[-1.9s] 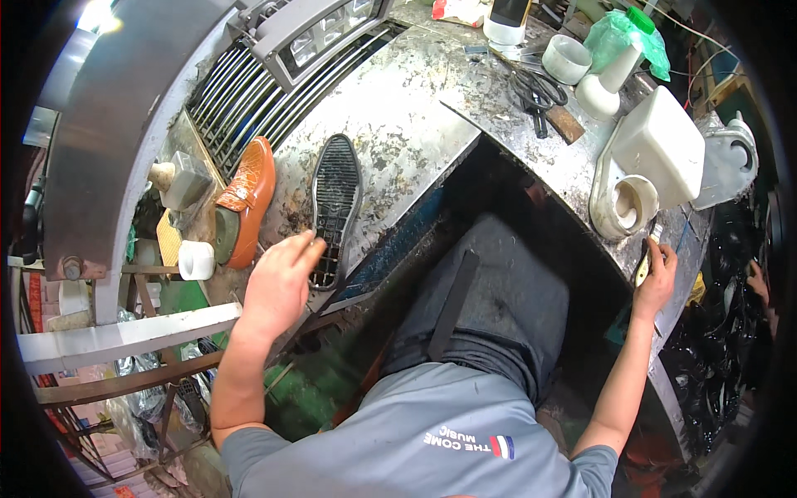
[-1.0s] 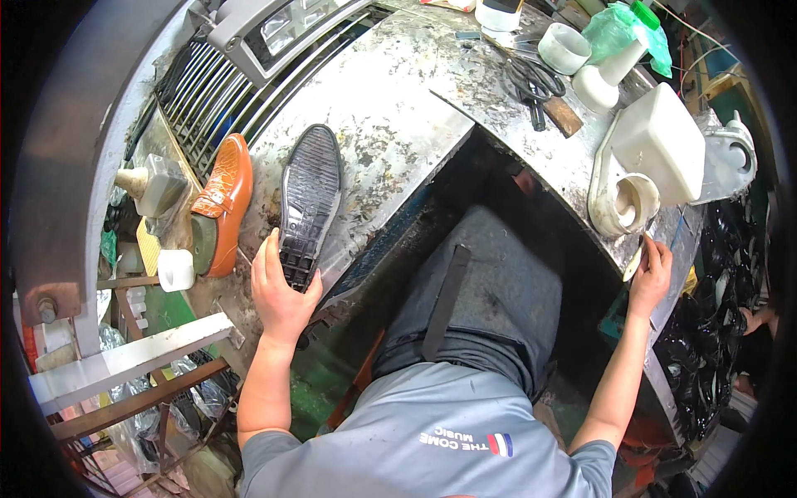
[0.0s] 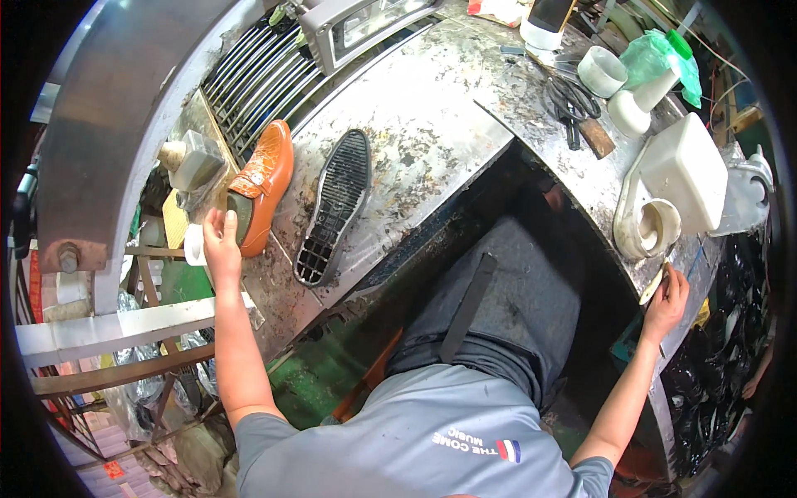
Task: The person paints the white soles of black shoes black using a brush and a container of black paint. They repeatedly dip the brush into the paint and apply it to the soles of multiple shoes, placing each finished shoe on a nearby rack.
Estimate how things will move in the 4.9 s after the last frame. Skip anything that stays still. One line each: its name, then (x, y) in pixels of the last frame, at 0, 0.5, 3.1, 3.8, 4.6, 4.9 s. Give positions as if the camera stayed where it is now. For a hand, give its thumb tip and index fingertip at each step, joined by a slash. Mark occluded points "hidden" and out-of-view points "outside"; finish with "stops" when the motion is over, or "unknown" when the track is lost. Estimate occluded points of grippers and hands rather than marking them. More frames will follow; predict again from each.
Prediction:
brown leather loafer: (259, 187) (263, 182) (292, 191) stops
black lace-up shoe with white underside: hidden hidden (491, 315) (476, 316) (490, 337) (534, 335)
paintbrush with cream handle: (654, 281) (654, 281) (653, 279) (681, 262) (681, 266) (684, 283)
left hand: (229, 213)/(215, 207) (274, 218)/(233, 197) (448, 363)/(508, 321) (434, 366)/(499, 312) (512, 268)/(510, 231) (518, 310)/(547, 304)
right hand: (666, 281)/(670, 264) (665, 283)/(670, 266) (662, 284)/(662, 272) (670, 255)/(673, 247) (673, 254)/(679, 246) (677, 267)/(683, 258)

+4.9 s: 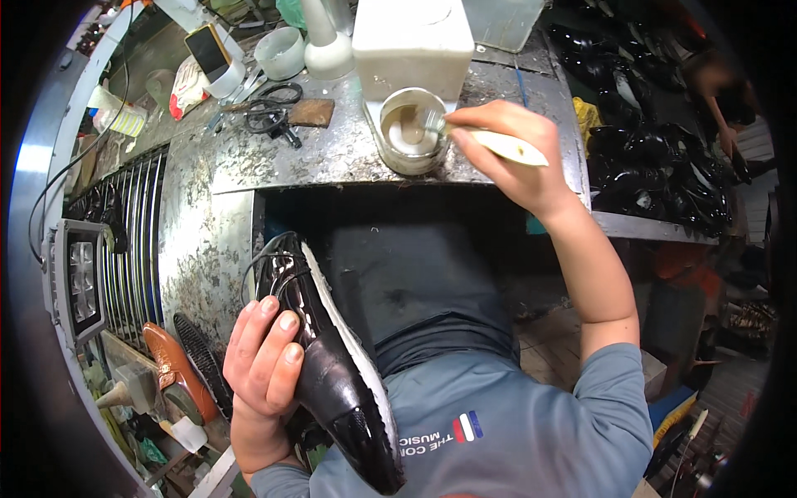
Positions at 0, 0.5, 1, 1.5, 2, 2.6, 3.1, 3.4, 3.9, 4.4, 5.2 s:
black lace-up shoe with white underside: (326, 361) (316, 357) (314, 356) (302, 345) (298, 329) (311, 330) (316, 327) (319, 325) (325, 329) (323, 334) (317, 336)
paintbrush with cream handle: (483, 137) (449, 221) (418, 266) (439, 320) (471, 365) (474, 364) (465, 340) (440, 312) (425, 317) (424, 295) (465, 136)
left hand: (304, 350)/(294, 342) (299, 369)/(307, 370) (307, 391)/(317, 381) (289, 353)/(292, 352) (266, 305)/(251, 291) (314, 316)/(265, 272) (370, 375)/(333, 309) (368, 405)/(333, 319) (335, 389)/(340, 317) (289, 363)/(326, 312) (273, 351)/(301, 298)
right hand: (456, 134)/(455, 119) (436, 241)/(422, 212) (389, 286)/(383, 259) (418, 342)/(408, 327) (448, 388)/(430, 370) (459, 389)/(438, 363) (438, 359)/(406, 334) (414, 327)/(379, 310) (398, 329)/(385, 316) (411, 323)/(388, 297) (446, 143)/(445, 125)

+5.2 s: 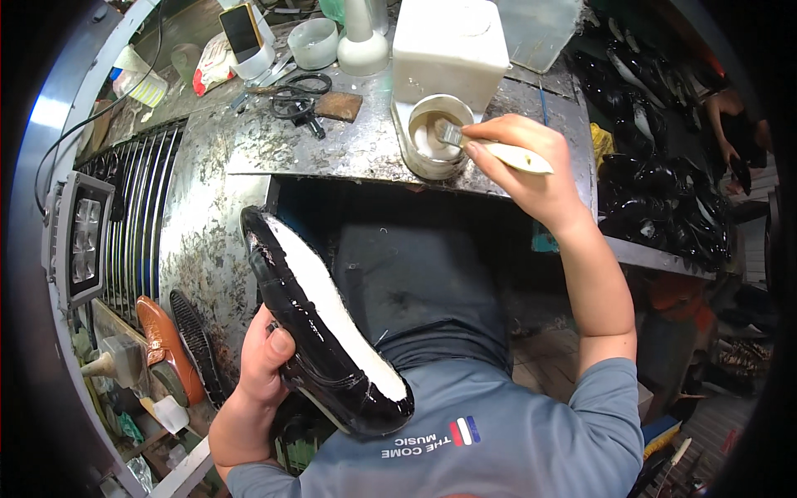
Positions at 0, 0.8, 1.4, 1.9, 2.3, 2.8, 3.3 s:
black lace-up shoe with white underside: (324, 326) (327, 318) (336, 332) (362, 330) (317, 372) (318, 380) (336, 340)
paintbrush with cream handle: (491, 147) (452, 316) (484, 369) (476, 359) (425, 334) (383, 293) (462, 239)
left hand: (280, 336)/(309, 286) (292, 328)/(319, 289) (273, 300)/(326, 279) (322, 281)/(400, 279) (356, 289)/(433, 297) (382, 296)/(441, 312) (369, 291)/(405, 301)
right hand: (472, 151)/(473, 134) (415, 335)/(406, 316) (441, 385)/(429, 372) (435, 376)/(418, 371) (401, 363)/(387, 362) (410, 341)/(399, 343) (445, 269)/(421, 254)

